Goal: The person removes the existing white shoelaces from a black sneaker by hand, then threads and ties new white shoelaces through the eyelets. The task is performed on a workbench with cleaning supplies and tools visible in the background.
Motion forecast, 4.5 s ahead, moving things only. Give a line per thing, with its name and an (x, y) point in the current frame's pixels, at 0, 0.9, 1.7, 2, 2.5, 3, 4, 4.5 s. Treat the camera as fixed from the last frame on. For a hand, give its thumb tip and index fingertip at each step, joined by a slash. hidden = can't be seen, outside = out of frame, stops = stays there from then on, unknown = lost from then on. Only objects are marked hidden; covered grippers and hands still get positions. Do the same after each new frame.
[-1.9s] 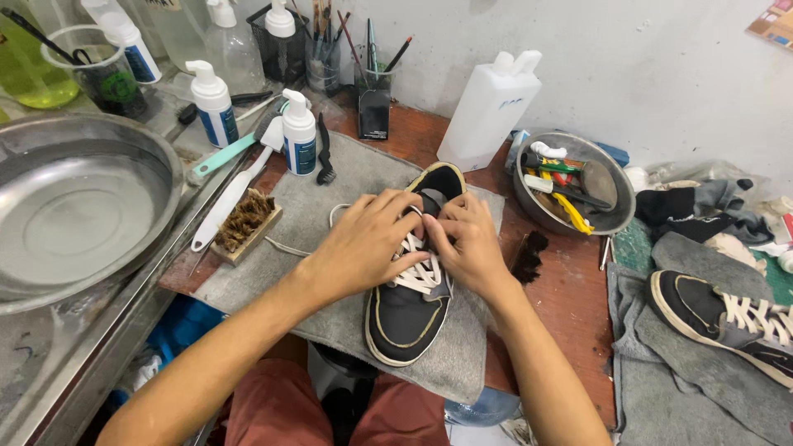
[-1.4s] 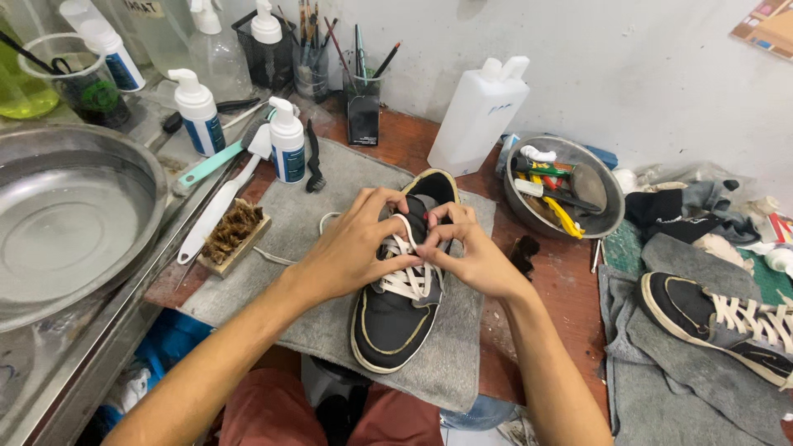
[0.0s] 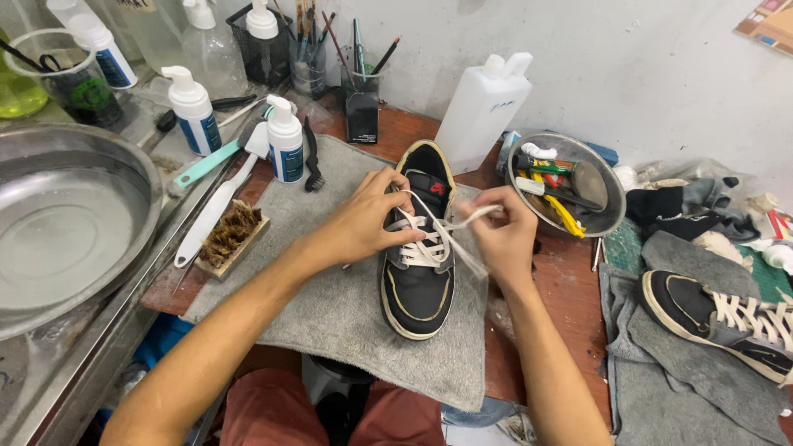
white shoelace: (430, 239) (429, 240) (427, 239) (426, 242) (411, 240) (413, 246) (411, 253) (423, 260)
left hand: (419, 239)/(407, 220) (417, 244)/(407, 220) (410, 240)/(404, 223) (424, 223)/(411, 213) (401, 187)/(395, 208) (396, 199)/(384, 221) (389, 204)/(391, 187) (432, 262)/(428, 255)
right hand: (468, 201)/(472, 208) (485, 192)/(481, 212) (542, 188)/(549, 218) (450, 213)/(443, 208) (429, 225)/(437, 226) (434, 226)/(433, 228) (440, 244)/(430, 228) (451, 242)/(438, 217)

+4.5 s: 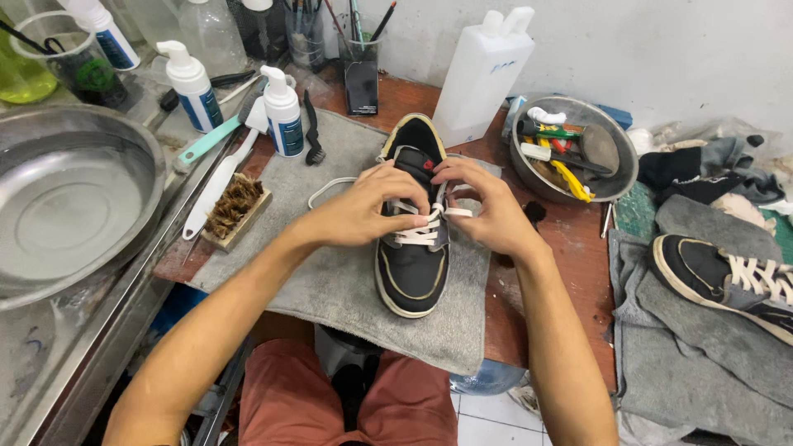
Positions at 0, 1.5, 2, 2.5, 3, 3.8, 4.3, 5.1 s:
white shoelace: (419, 224) (410, 214) (418, 218) (421, 220) (436, 198) (426, 233) (419, 230) (424, 237)
left hand: (427, 225)/(423, 219) (419, 181)/(411, 181) (410, 197)/(428, 168) (443, 209)/(445, 194) (472, 199)/(478, 168) (487, 195)/(491, 182) (443, 181)/(462, 179) (440, 173)/(463, 170)
right hand: (448, 206)/(433, 181) (439, 187)/(438, 187) (436, 213)/(434, 206) (440, 204)/(449, 167) (446, 201)/(440, 197) (464, 202)/(456, 199) (468, 198)/(471, 221) (440, 221)/(451, 229)

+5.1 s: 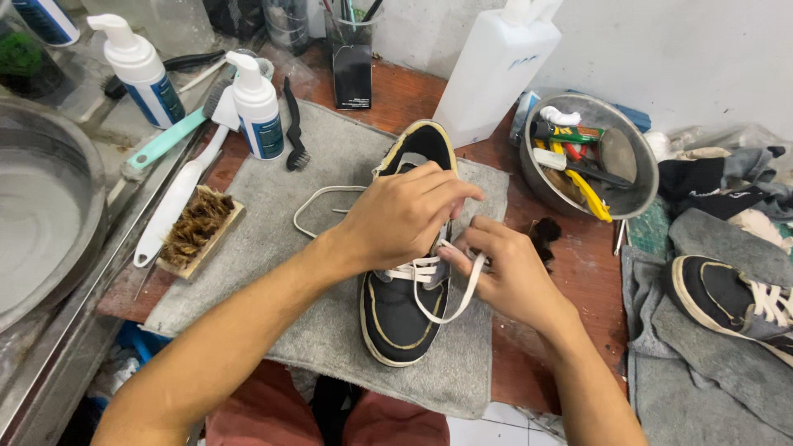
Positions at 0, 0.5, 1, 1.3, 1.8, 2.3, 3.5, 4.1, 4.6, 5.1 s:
black sneaker: (408, 245) (406, 247) (405, 250) (402, 251) (395, 253) (396, 250) (400, 255) stops
white shoelace: (429, 273) (426, 268) (417, 259) (413, 260) (394, 266) (399, 264) (399, 271) (397, 270) (397, 258) (399, 268)
left hand: (452, 200)/(479, 197) (448, 192)/(475, 191) (424, 156)/(443, 148) (426, 158)/(438, 146) (416, 143)/(435, 146) (417, 149)/(432, 154) (422, 150)/(433, 162) (424, 153)/(429, 166) (424, 156)/(429, 172) (422, 155)/(425, 172)
right hand: (446, 250)/(458, 258) (501, 216)/(511, 232) (477, 249)/(474, 191) (480, 223)/(486, 188) (386, 246)/(387, 246) (394, 263)/(395, 267) (456, 243)/(446, 263) (448, 232)/(440, 252) (382, 240)/(406, 232) (429, 232)/(437, 258)

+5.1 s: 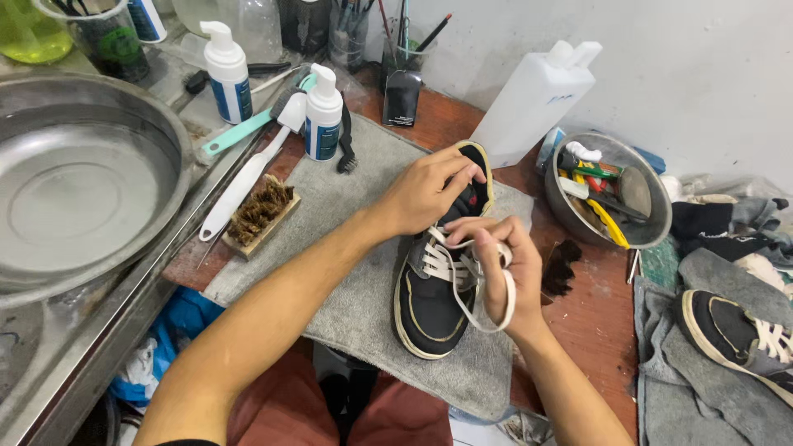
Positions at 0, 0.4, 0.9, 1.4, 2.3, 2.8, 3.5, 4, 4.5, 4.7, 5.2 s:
white shoelace: (450, 260) (450, 261) (443, 262) (452, 262) (441, 264) (455, 270) (459, 277) (469, 273) (470, 271) (474, 282) (468, 278)
left hand: (477, 166)/(474, 182) (478, 166)/(475, 182) (477, 167)/(477, 181) (479, 168)/(480, 181) (478, 165)/(474, 183) (483, 188)/(465, 192) (448, 283)/(442, 265) (468, 285)/(450, 276) (468, 276)/(457, 277) (468, 281)/(462, 279) (474, 251)/(468, 268)
right hand: (482, 230)/(484, 255) (490, 227)/(496, 233) (441, 237)/(452, 246) (467, 237)/(464, 259) (462, 232)/(452, 257) (482, 216)/(494, 197) (474, 219)/(464, 219) (468, 215)/(467, 218) (465, 216)/(467, 217) (463, 216)/(467, 217) (469, 250)/(468, 237)

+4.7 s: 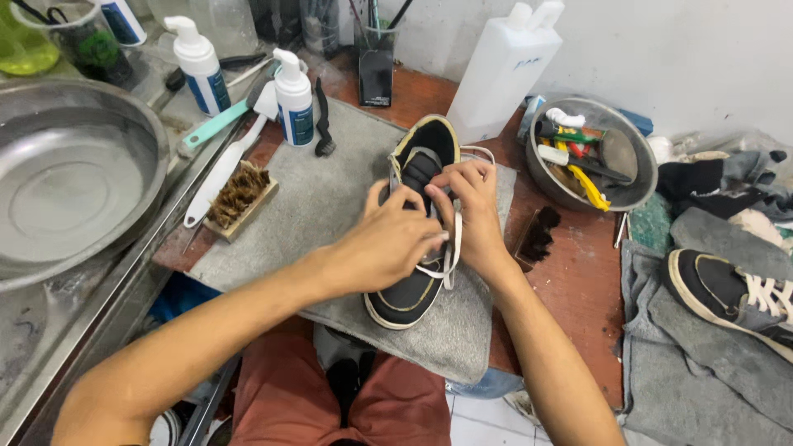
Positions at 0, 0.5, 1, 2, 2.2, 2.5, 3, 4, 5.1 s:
white shoelace: (444, 253) (432, 248) (437, 250) (436, 246) (435, 245) (433, 247) (431, 239) (429, 232) (421, 248)
left hand: (437, 252)/(432, 251) (431, 220)/(430, 238) (426, 242)/(437, 229) (418, 209)/(430, 206) (427, 219)/(433, 218) (432, 231)/(434, 231) (457, 191)/(463, 184) (446, 187)/(461, 196) (448, 204)/(427, 210)
right hand: (428, 190)/(432, 191) (432, 221)/(431, 209) (443, 234)/(438, 229) (445, 226)/(450, 223) (443, 220)/(448, 218) (434, 228)/(444, 216) (435, 222)/(434, 204) (435, 221)/(449, 210) (435, 243)/(441, 248)

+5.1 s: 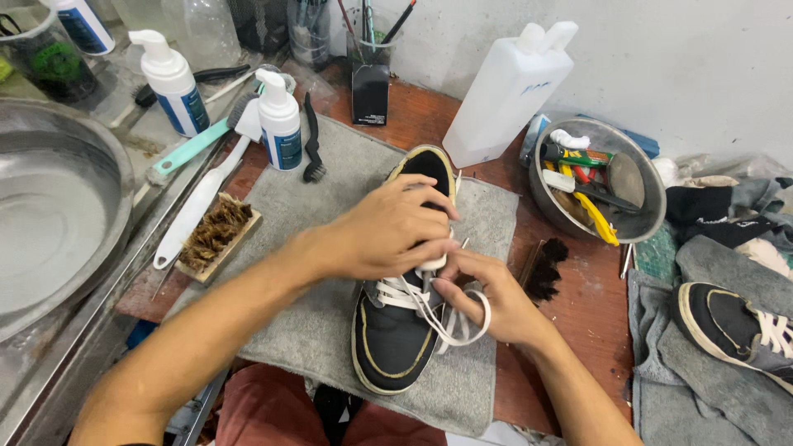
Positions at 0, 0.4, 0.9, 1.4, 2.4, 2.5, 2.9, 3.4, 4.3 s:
left hand: (454, 250)/(429, 253) (449, 249)/(450, 239) (447, 243)/(454, 237) (446, 242)/(446, 235) stops
right hand: (437, 287)/(443, 292) (455, 265)/(457, 284) (457, 259)/(455, 275) (442, 288)/(444, 277) (464, 278)/(470, 292) (475, 266)/(473, 287) (478, 259)/(481, 270) (472, 254)/(467, 284) (432, 283)/(456, 306)

